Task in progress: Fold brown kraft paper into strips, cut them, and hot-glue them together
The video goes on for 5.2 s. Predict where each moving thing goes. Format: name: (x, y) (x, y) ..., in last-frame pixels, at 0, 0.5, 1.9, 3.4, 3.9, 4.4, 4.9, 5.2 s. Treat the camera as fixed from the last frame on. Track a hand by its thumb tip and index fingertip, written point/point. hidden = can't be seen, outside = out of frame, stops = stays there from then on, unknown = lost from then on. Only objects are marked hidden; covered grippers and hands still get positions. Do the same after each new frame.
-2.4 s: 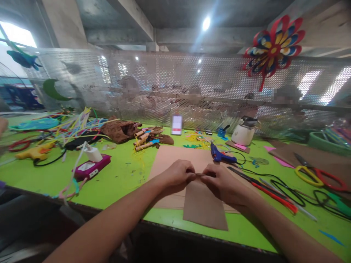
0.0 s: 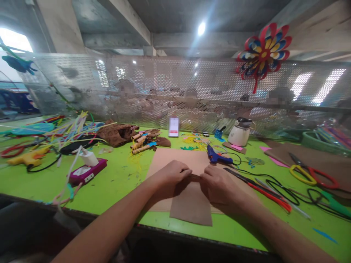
small brown kraft paper sheet: (192, 200) (190, 206) (198, 203) (195, 202) (195, 196) (200, 198) (195, 188) (193, 198)
right hand: (206, 185)/(205, 187) (201, 187)/(196, 182) (204, 178)/(207, 187) (199, 182)/(204, 189) (203, 178)/(204, 184) (205, 198)/(195, 191) (204, 180)/(203, 181) (201, 186)/(199, 185)

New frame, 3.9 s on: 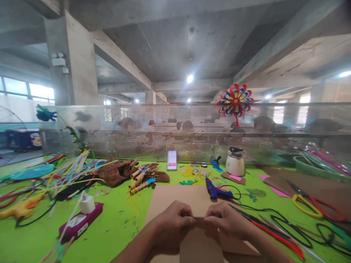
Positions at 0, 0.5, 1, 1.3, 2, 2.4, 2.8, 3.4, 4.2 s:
small brown kraft paper sheet: (200, 243) (204, 243) (198, 231) (199, 246) (202, 250) (202, 248) (203, 250) (200, 249) (200, 250)
left hand: (194, 224)/(190, 226) (198, 236)/(197, 239) (195, 204)/(197, 211) (196, 224)/(196, 223) (195, 224)/(194, 225) (193, 225)/(194, 226) (193, 226)/(196, 228) unknown
right hand: (206, 218)/(209, 227) (207, 242)/(197, 235) (206, 220)/(206, 222) (206, 229)/(204, 229) (200, 222)/(200, 227) (205, 225)/(206, 231) (213, 233)/(211, 233) (208, 228)/(207, 232) (210, 232)/(205, 232)

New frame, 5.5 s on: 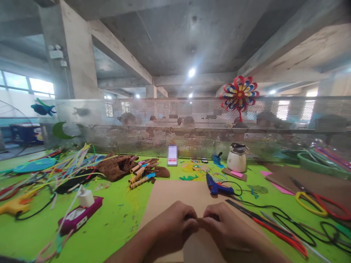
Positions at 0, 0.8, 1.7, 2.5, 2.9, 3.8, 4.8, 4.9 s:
small brown kraft paper sheet: (202, 245) (202, 245) (209, 236) (210, 232) (215, 241) (195, 246) (196, 236) (196, 236)
left hand: (194, 226)/(192, 234) (197, 225)/(201, 227) (195, 217)/(194, 226) (193, 213)/(188, 219) (197, 234)/(197, 241) unknown
right hand: (204, 220)/(206, 228) (204, 220)/(208, 233) (209, 210)/(213, 219) (216, 198)/(214, 208) (211, 246)/(201, 235) (198, 219)/(198, 226) (199, 218)/(200, 224) (200, 219)/(201, 225)

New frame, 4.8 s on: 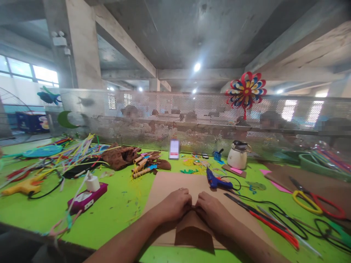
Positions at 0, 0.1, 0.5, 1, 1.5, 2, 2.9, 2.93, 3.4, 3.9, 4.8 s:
small brown kraft paper sheet: (194, 223) (194, 222) (194, 224) (194, 228) (194, 229) (194, 229) (193, 226) (193, 226) (197, 228) (202, 225) (203, 229)
left hand: (189, 207)/(190, 209) (188, 208)/(189, 209) (181, 211)/(186, 210) (186, 206)/(184, 209) (187, 206)/(185, 208) (179, 212)/(183, 210) (194, 204)/(186, 211) (194, 204)/(187, 211) (197, 206)/(196, 212) (199, 205)/(195, 212) (192, 209)/(189, 215)
right hand: (198, 207)/(198, 213) (198, 208)/(199, 213) (204, 211)/(204, 216) (199, 212)/(201, 214) (203, 209)/(204, 217) (208, 214)/(207, 220) (213, 227)/(197, 207) (211, 226)/(197, 207) (201, 199)/(201, 210) (204, 199)/(207, 206) (205, 206)/(209, 216)

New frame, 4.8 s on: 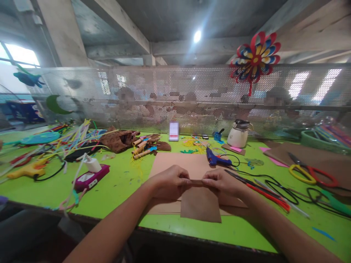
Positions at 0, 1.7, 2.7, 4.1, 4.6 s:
small brown kraft paper sheet: (200, 201) (195, 198) (194, 192) (192, 196) (194, 196)
right hand: (202, 182)/(206, 190) (197, 184)/(197, 187) (203, 184)/(203, 188) (209, 200)/(202, 191) (200, 179)/(198, 178)

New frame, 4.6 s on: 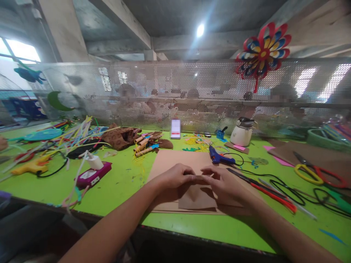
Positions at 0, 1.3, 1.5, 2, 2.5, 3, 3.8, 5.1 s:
small brown kraft paper sheet: (197, 194) (199, 196) (199, 197) (198, 194) (206, 197) (196, 192) (195, 196) (195, 192)
left hand: (198, 179)/(195, 184) (195, 181)/(196, 184) (192, 182)/(188, 189) (192, 177)/(186, 179) (200, 190)/(198, 193) (196, 169)/(198, 176) (194, 182)/(192, 182) (186, 185)/(187, 186)
right hand: (203, 178)/(201, 177) (201, 181)/(205, 192) (201, 181)/(207, 192) (212, 171)/(214, 182) (206, 201)/(198, 193) (205, 188)/(199, 190) (196, 182)/(197, 185) (207, 187)/(206, 191)

